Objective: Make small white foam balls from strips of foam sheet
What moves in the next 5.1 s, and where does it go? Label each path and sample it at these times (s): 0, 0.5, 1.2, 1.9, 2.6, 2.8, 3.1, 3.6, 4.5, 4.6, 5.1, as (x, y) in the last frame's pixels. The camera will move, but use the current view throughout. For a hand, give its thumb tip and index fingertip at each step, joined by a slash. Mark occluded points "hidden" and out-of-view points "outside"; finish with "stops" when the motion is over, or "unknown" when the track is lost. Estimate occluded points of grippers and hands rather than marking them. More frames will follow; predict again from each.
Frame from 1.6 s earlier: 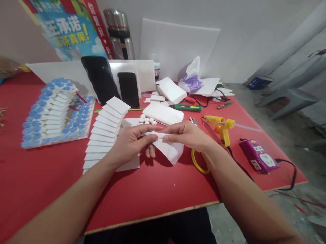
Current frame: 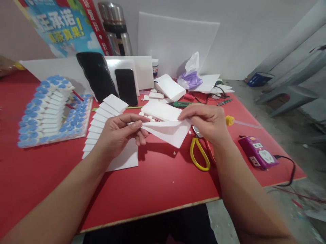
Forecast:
thin white sheet strip: (168, 131) (173, 156) (183, 150) (156, 133) (182, 157) (178, 153) (166, 137) (176, 152) (177, 159) (176, 157) (172, 149)
left hand: (147, 124)/(149, 121) (157, 142)/(155, 142) (156, 137)/(157, 139) (159, 134)/(155, 133) (156, 139)/(156, 142) (158, 135)/(155, 135) (159, 135)/(155, 137) (153, 134)/(154, 136) (153, 133)/(154, 138) (153, 133)/(155, 139) (156, 130)/(158, 132)
right hand: (191, 119)/(181, 122) (152, 141)/(147, 147) (160, 138)/(160, 141) (159, 137)/(163, 138) (160, 139)/(165, 138) (158, 140)/(163, 137) (157, 139)/(163, 139) (155, 132)/(161, 136) (155, 134)/(159, 141) (154, 132)/(159, 139) (156, 128)/(161, 132)

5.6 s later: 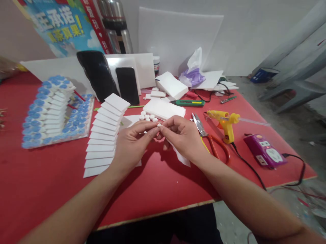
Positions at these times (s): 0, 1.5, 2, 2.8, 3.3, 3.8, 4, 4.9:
thin white sheet strip: (178, 153) (176, 148) (175, 149) (158, 129) (179, 152) (178, 148) (179, 148) (174, 153)
left hand: (160, 129)/(162, 126) (158, 130)/(160, 131) (157, 132)/(164, 131) (157, 128)/(157, 132) (158, 129)/(158, 132) (157, 127)/(156, 129) (158, 128)/(157, 129) (155, 132)/(160, 130)
right hand: (156, 126)/(162, 131) (158, 130)/(163, 133) (157, 127)/(162, 132) (157, 130)/(162, 134) (159, 127)/(156, 140) (157, 131)/(160, 131) stops

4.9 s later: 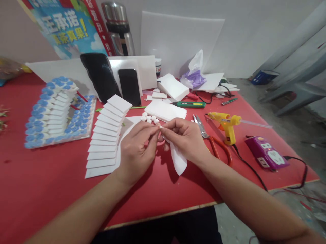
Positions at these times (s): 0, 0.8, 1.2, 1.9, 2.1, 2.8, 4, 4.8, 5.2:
thin white sheet strip: (176, 155) (178, 151) (179, 151) (179, 145) (178, 146) (160, 127) (161, 131) (175, 143) (161, 128)
right hand: (158, 129)/(164, 133) (159, 129)/(164, 131) (159, 130)/(166, 134) (166, 122)/(153, 128) (161, 130)/(152, 123) (161, 131)/(161, 138) (164, 134)/(164, 138) (164, 126)/(158, 133) (162, 129)/(163, 133)

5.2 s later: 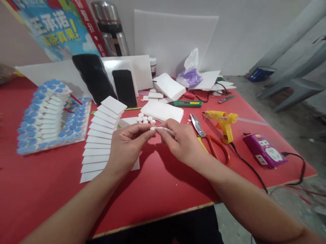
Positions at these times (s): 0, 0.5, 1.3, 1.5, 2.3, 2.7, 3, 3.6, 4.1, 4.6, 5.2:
thin white sheet strip: (156, 129) (156, 136) (169, 141) (171, 142) (156, 130) (156, 129) (155, 133) (157, 129) (158, 131) (165, 132) (160, 133)
left hand: (158, 131)/(155, 128) (158, 138)/(157, 129) (154, 130)/(160, 128) (155, 132)/(161, 129) (156, 130)/(157, 128) (158, 131)/(156, 127) (159, 136)/(155, 133) (157, 133)/(161, 128) (161, 134)/(156, 133) (157, 131)/(152, 129) (159, 134)/(153, 133)
right hand: (157, 130)/(158, 135) (158, 138)/(158, 145) (162, 116)/(149, 133) (159, 124)/(154, 132) (154, 132)/(162, 146) (159, 132)/(160, 138) (159, 135)/(157, 141) (157, 130)/(161, 136) (160, 133)/(161, 136) (163, 116)/(158, 130) (156, 135)/(160, 132)

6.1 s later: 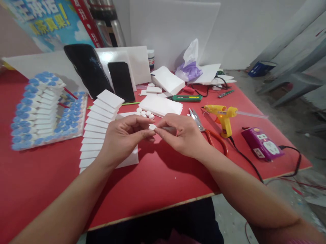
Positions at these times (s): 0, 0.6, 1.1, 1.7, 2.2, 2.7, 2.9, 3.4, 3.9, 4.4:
thin white sheet strip: (154, 127) (164, 129) (157, 127) (157, 127) (160, 129) (161, 128) (162, 129) (155, 125) (154, 123) (158, 125)
left hand: (157, 132)/(154, 125) (157, 132)/(152, 127) (159, 133)/(149, 128) (161, 132)/(156, 127) (154, 126)/(157, 120) (154, 129)/(160, 122) (155, 129)/(159, 122) (154, 127)/(158, 124) (155, 125)/(155, 122) (154, 125)/(154, 120)
right hand: (159, 130)/(159, 136) (160, 111)/(157, 124) (155, 128)/(158, 132) (157, 129)/(156, 132) (163, 104)/(152, 124) (158, 122)/(154, 124) (159, 120)/(155, 125) (155, 127)/(153, 129) (155, 125)/(159, 135) (159, 113)/(154, 130)

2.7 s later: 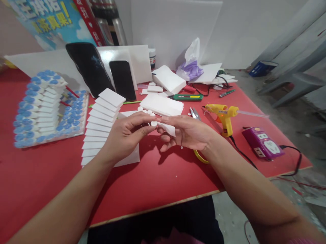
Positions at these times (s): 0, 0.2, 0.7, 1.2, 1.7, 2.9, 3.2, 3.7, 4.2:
thin white sheet strip: (162, 127) (163, 128) (157, 124) (155, 122) (159, 124) (159, 128) (155, 123) stops
left hand: (156, 127)/(161, 121) (156, 127)/(161, 121) (156, 125)/(160, 122) (157, 123)/(156, 120) (155, 123)/(155, 118) (158, 127)/(159, 124) (158, 124)/(156, 120) stops
right hand: (160, 120)/(155, 122) (160, 119)/(156, 124) (157, 125)/(155, 128) (156, 123)/(160, 134) (161, 111)/(155, 129) (157, 126)/(158, 133) (157, 124)/(158, 132) (160, 127)/(158, 134) (160, 129)/(159, 135)

